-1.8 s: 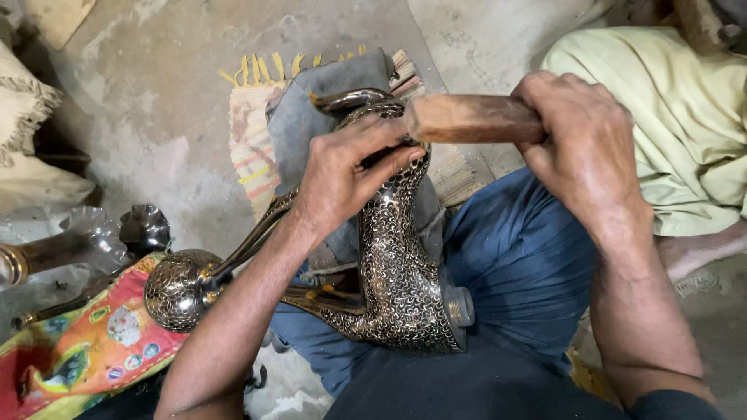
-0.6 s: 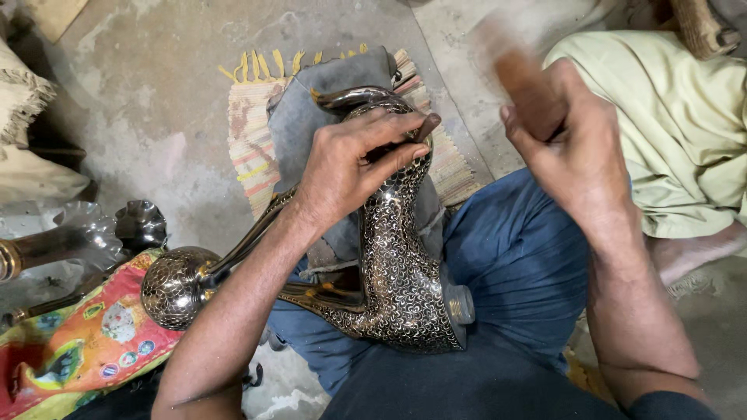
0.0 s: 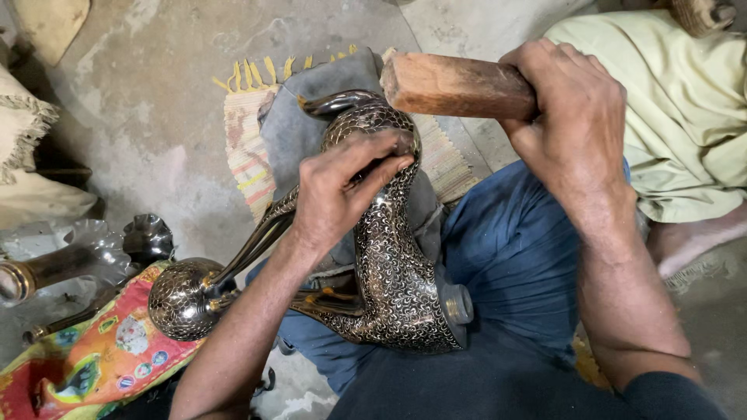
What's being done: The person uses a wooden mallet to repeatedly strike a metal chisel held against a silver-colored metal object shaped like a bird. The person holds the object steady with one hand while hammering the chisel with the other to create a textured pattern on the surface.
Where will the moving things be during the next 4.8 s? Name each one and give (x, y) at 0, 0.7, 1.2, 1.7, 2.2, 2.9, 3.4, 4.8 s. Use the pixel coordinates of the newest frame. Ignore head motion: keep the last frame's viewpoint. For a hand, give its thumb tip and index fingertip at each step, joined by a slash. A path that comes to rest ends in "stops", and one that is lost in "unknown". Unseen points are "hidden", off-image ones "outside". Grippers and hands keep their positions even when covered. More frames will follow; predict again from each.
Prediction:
wooden mallet: (479, 90) (507, 109) (440, 123) (443, 93) (442, 70) (489, 38) (460, 91) (472, 81)
small metal chisel: (403, 146) (411, 143) (341, 122) (378, 118) (394, 127) (392, 124) (387, 132) (401, 118)
left hand: (402, 164)/(396, 133) (402, 166)/(401, 134) (350, 133)/(334, 104) (389, 143)/(378, 110) (401, 151)/(386, 119) (398, 145)/(383, 117) (397, 146)/(386, 119) (400, 145)/(392, 107)
right hand: (498, 99)/(514, 75) (508, 133)/(515, 106) (468, 153)/(471, 123) (473, 132)/(478, 92) (469, 82)/(467, 47) (484, 80)/(498, 52) (486, 95)/(499, 67) (483, 102)/(496, 73)

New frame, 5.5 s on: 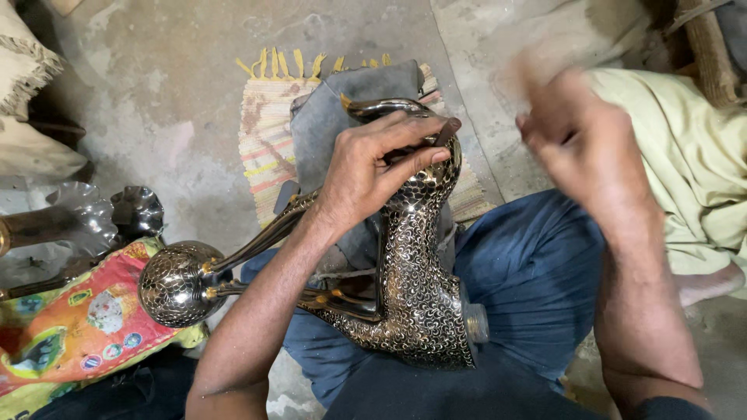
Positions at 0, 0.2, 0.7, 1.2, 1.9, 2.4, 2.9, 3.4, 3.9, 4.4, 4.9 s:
wooden mallet: (546, 93) (636, 62) (512, 124) (517, 121) (512, 124) (533, 101) (488, 97) outside (494, 5) outside outside
small metal chisel: (446, 133) (446, 132) (442, 140) (443, 138) (439, 137) (448, 130) (413, 122) stops
left hand: (440, 158)/(439, 121) (441, 156)/(441, 119) (441, 158)/(441, 121) (442, 159)/(443, 121) (441, 156)/(443, 120) (440, 157)/(441, 120) (425, 144)/(410, 110) stops
right hand: (533, 119)/(548, 118) (551, 106)/(560, 96) (539, 138)/(553, 122) (533, 134)/(550, 116) (533, 135)/(551, 120) (532, 142)/(548, 121) (483, 134)/(508, 105) (495, 49)/outside (514, 69)/(513, 23) (518, 67)/(517, 35) (517, 61)/(528, 31)

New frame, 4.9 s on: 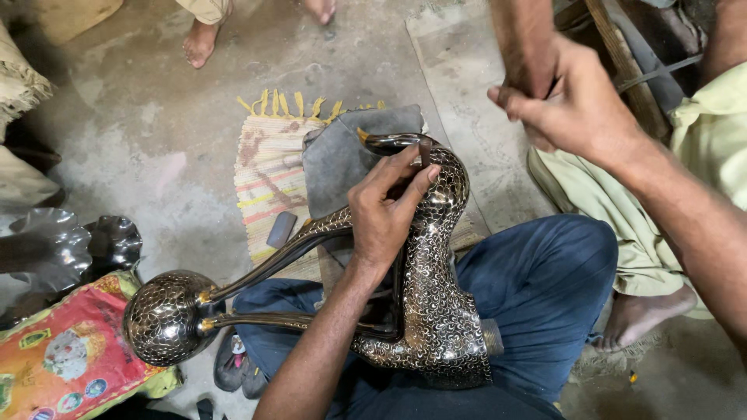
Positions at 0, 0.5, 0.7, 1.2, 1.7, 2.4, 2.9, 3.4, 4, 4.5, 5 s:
wooden mallet: (525, 47) (483, 116) (485, 111) (487, 112) (484, 132) (492, 123) (516, 91) (487, 137) (485, 143) (495, 134) (486, 123)
small metal chisel: (425, 153) (426, 154) (427, 154) (427, 156) (426, 164) (431, 156) (431, 157) (429, 166) (426, 167) (410, 158) (411, 161)
left hand: (433, 172)/(419, 146) (433, 173)/(418, 143) (433, 175)/(420, 146) (431, 176)/(421, 148) (430, 178)/(423, 152) (433, 176)/(425, 146) (432, 177)/(426, 150) (430, 178)/(425, 151) (429, 180)/(425, 151) (418, 178)/(413, 152) (417, 180)/(409, 155)
right hand: (508, 111)/(517, 88) (504, 126)/(509, 98) (507, 127)/(514, 102) (511, 134)/(519, 108) (505, 143)/(513, 117) (521, 142)/(530, 112) (513, 145)/(523, 118) (513, 148)/(522, 122) (509, 156)/(517, 130) (515, 151)/(522, 133) (501, 135)/(499, 109)

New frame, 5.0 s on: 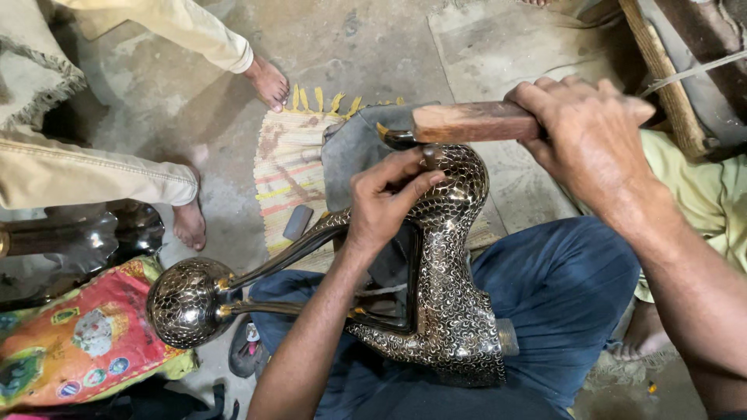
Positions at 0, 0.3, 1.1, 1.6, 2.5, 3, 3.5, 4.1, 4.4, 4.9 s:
wooden mallet: (508, 121) (553, 53) (510, 128) (507, 125) (498, 119) (506, 95) (496, 111) (492, 120) (492, 123) (537, 87)
right hand: (523, 133)/(522, 107) (507, 120)/(522, 96) (521, 132)/(527, 110) (521, 133)/(528, 111) (526, 131)/(533, 114) (526, 133)/(533, 113) (517, 138)/(526, 116) (518, 136)/(526, 126) (516, 137)/(529, 125) (514, 114)/(535, 90)

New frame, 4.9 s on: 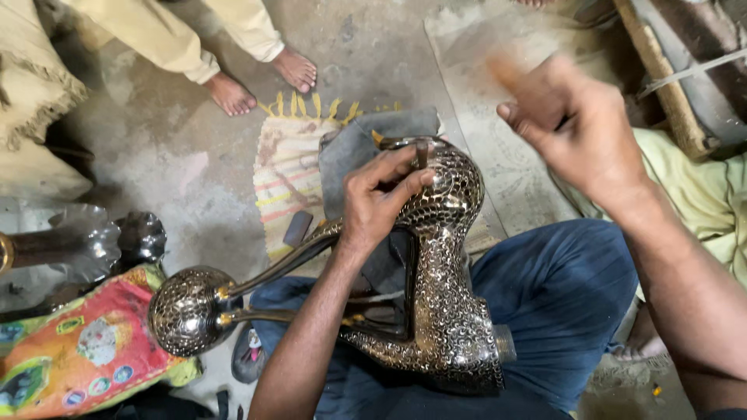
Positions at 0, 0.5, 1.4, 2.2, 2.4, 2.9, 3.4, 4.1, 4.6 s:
wooden mallet: (531, 91) (491, 112) (481, 125) (494, 118) (559, 57) (523, 82) (494, 124) (496, 118) (517, 61)
left hand: (425, 176)/(417, 149) (426, 179)/(419, 151) (425, 180)/(421, 155) (433, 175)/(431, 146) (435, 175)/(433, 146) (433, 175)/(428, 143) (432, 173)/(431, 143) (425, 166)/(423, 141) (426, 164)/(422, 137)
right hand: (509, 118)/(529, 94) (514, 129)/(524, 117) (508, 154)/(512, 131) (520, 134)/(525, 118) (515, 123)/(533, 97) (519, 137)/(530, 119) (517, 140)/(528, 129) (514, 121)/(522, 111) (506, 120)/(520, 109)

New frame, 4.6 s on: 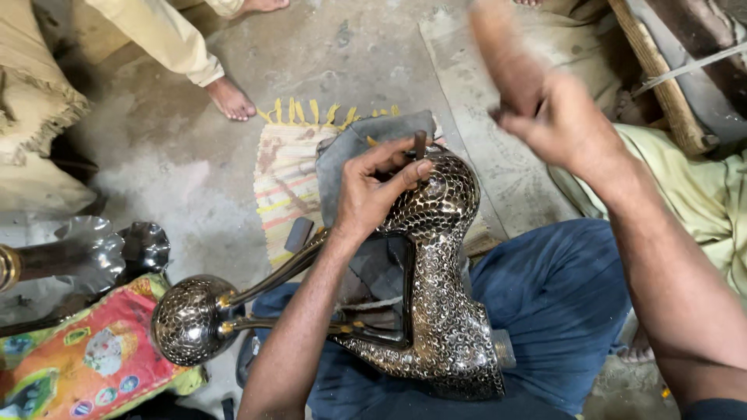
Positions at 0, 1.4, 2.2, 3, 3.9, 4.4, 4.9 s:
wooden mallet: (511, 63) (493, 129) (456, 141) (500, 114) (500, 138) (493, 135) (463, 121)
small metal chisel: (420, 147) (417, 155) (402, 173) (406, 176) (405, 180) (406, 178) (408, 175)
left hand: (423, 169)/(419, 141) (419, 174)/(414, 148) (409, 188)/(402, 162) (413, 191)/(405, 169) (412, 191)/(403, 171) (414, 192)/(406, 169) (414, 194)/(409, 172)
right hand: (502, 122)/(516, 111) (509, 139)/(510, 118) (451, 194)/(463, 141) (494, 125)/(491, 97) (497, 141)/(498, 128) (495, 141)/(494, 116) (499, 140)/(498, 132)

